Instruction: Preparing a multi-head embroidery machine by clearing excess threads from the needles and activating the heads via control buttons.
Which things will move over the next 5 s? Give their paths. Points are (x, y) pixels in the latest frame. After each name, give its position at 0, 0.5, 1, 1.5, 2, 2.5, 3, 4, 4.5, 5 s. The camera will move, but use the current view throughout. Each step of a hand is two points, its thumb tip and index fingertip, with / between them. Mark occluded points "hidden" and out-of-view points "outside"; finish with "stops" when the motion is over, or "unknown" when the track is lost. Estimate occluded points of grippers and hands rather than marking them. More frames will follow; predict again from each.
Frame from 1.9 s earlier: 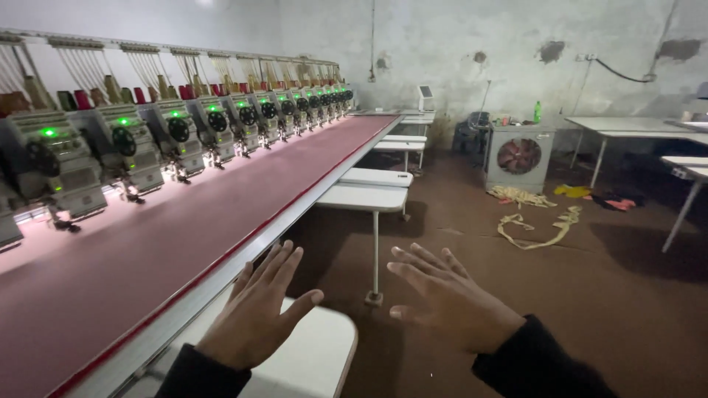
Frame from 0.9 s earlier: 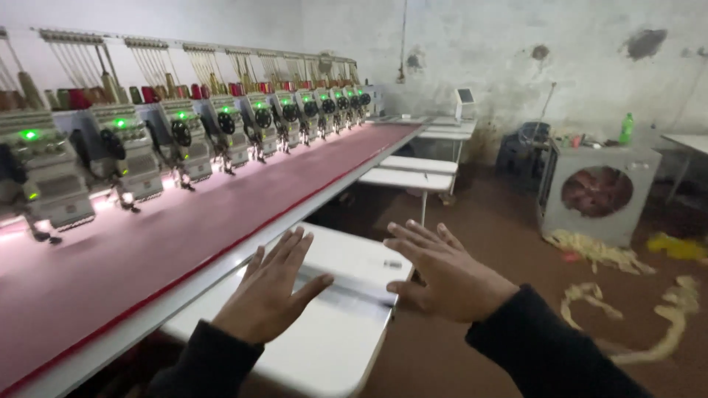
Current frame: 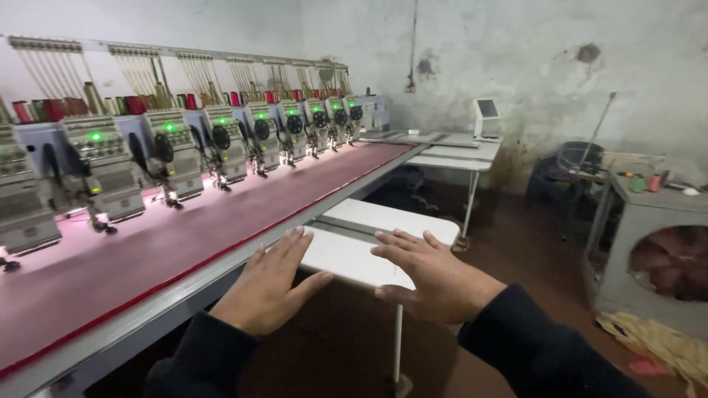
bunch of thin loose threads: hidden hidden hidden hidden hidden hidden hidden (317, 179) (311, 181) (304, 185)
left hand: (329, 275)/(310, 233) (342, 212)/(325, 190) (370, 170)/(353, 159) (368, 152)/(352, 145) (336, 158)/(321, 153) (318, 167)/(305, 165) (284, 184)/(276, 177) (317, 182)/(316, 180) unknown
right hand: (379, 295)/(372, 253) (381, 216)/(372, 191) (395, 170)/(385, 157) (389, 153)/(379, 145) (350, 159)/(340, 153) (320, 168)/(316, 167) (303, 171)/(300, 172) (301, 164)/(300, 165) (302, 167)/(295, 167) (302, 172)/(305, 173)

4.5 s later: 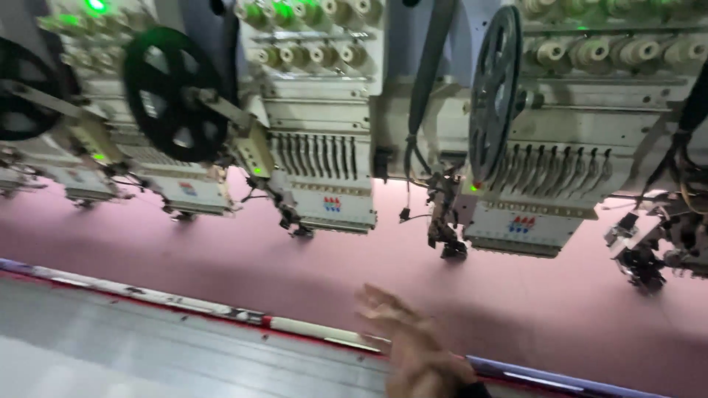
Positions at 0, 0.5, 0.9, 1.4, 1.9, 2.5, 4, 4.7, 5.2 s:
bunch of thin loose threads: (405, 376) (320, 386) (235, 396) outside outside outside outside outside outside
right hand: (386, 326)/(370, 300) (329, 362)/(324, 378) outside outside/(214, 396) outside outside outside outside outside

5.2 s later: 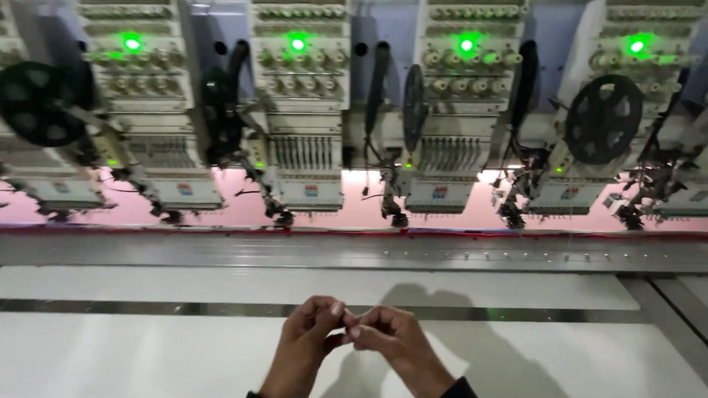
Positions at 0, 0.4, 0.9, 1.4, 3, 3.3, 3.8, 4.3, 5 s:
bunch of thin loose threads: (346, 324) (421, 280) (390, 231) (392, 251) (404, 257) (400, 252) (406, 255) (391, 256) (426, 274)
left hand: (339, 305)/(342, 310) (410, 259)/(412, 267) (385, 216)/(386, 227) (387, 226)/(387, 239) (394, 250)/(400, 246) (387, 258)/(389, 260) (401, 245)/(414, 243) (378, 251)/(378, 260) (417, 266)/(426, 266)
right hand: (350, 328)/(357, 332) (431, 290)/(433, 291) (448, 225)/(466, 221) (441, 227)/(455, 222) (429, 267)/(418, 272) (423, 241)/(408, 250) (411, 276)/(408, 279) (415, 272)/(405, 269) (438, 222)/(429, 222)

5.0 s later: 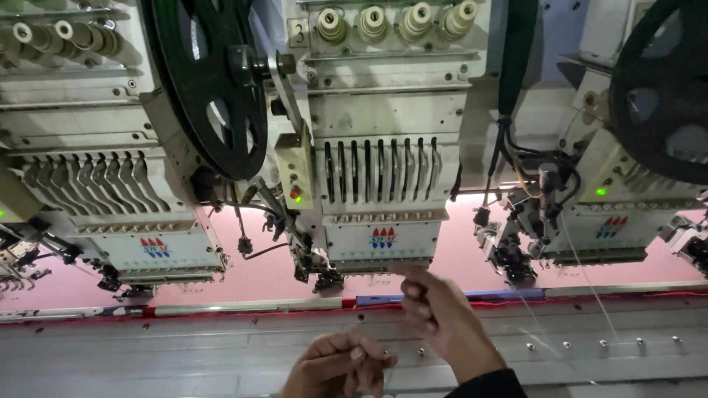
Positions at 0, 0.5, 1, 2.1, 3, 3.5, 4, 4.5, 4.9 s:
bunch of thin loose threads: (384, 365) (358, 310) (523, 309) (615, 324) (577, 355) (586, 345) (589, 340) (597, 340) (586, 339)
left hand: (366, 356)/(382, 355) (339, 321)/(358, 318) (510, 283)/(471, 325) (611, 267)/(567, 308) (573, 327)/(581, 343) (582, 322)/(592, 340) (583, 318)/(595, 340) (586, 320)/(602, 343) (584, 322)/(584, 353)
right hand: (403, 273)/(392, 271) (398, 296)/(382, 278) (542, 314)/(538, 307) (552, 268)/(554, 263) (577, 273)/(584, 264) (561, 266)/(549, 264) (552, 271)/(547, 264) (554, 272)/(568, 267) (550, 272)/(557, 268)

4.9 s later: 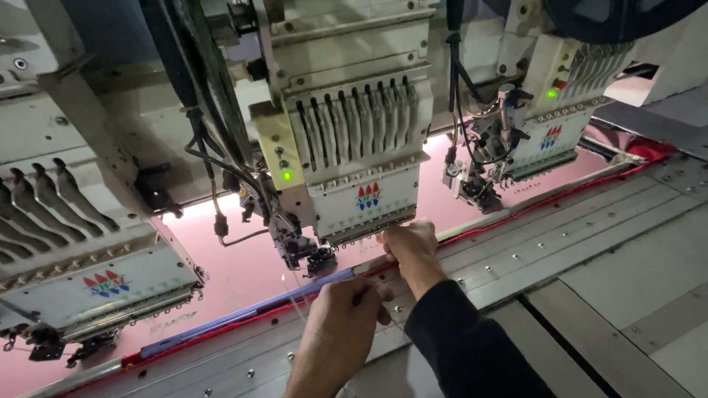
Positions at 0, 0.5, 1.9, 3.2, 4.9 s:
bunch of thin loose threads: (388, 306) (399, 288) (369, 291) (367, 295) (361, 299)
left hand: (385, 290)/(388, 320) (378, 274)/(393, 280) (350, 273)/(363, 269) (353, 341)/(370, 329) (327, 336)/(353, 329)
right hand: (383, 240)/(385, 236) (412, 264)/(429, 259) (405, 320)/(383, 341) (384, 274)/(367, 278) (378, 257)/(369, 270)

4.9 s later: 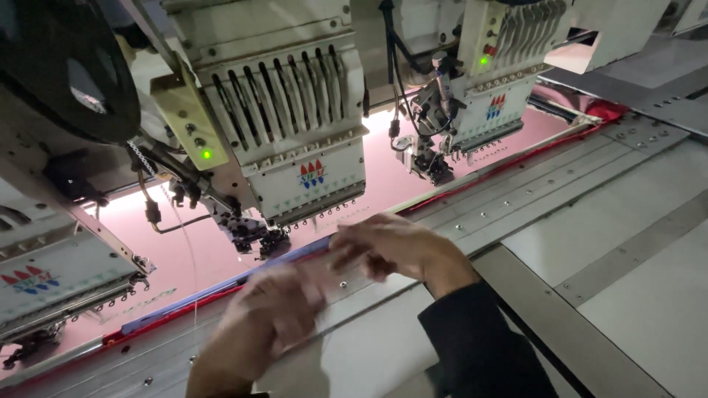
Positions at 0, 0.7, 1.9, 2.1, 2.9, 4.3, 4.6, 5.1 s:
bunch of thin loose threads: (319, 279) (316, 273) (325, 256) (320, 262) (335, 283) (477, 246) stops
left hand: (287, 317)/(314, 308) (303, 297)/(320, 274) (315, 265)/(326, 254) (289, 253)/(301, 260) (304, 274)/(316, 286) (436, 212)/(441, 228) stops
right hand: (332, 236)/(326, 250) (333, 251)/(326, 259) (359, 286)/(341, 293) (343, 239)/(341, 255) (327, 207)/(319, 205) (484, 152)/(518, 141) (486, 152)/(511, 140) (488, 157)/(484, 145)

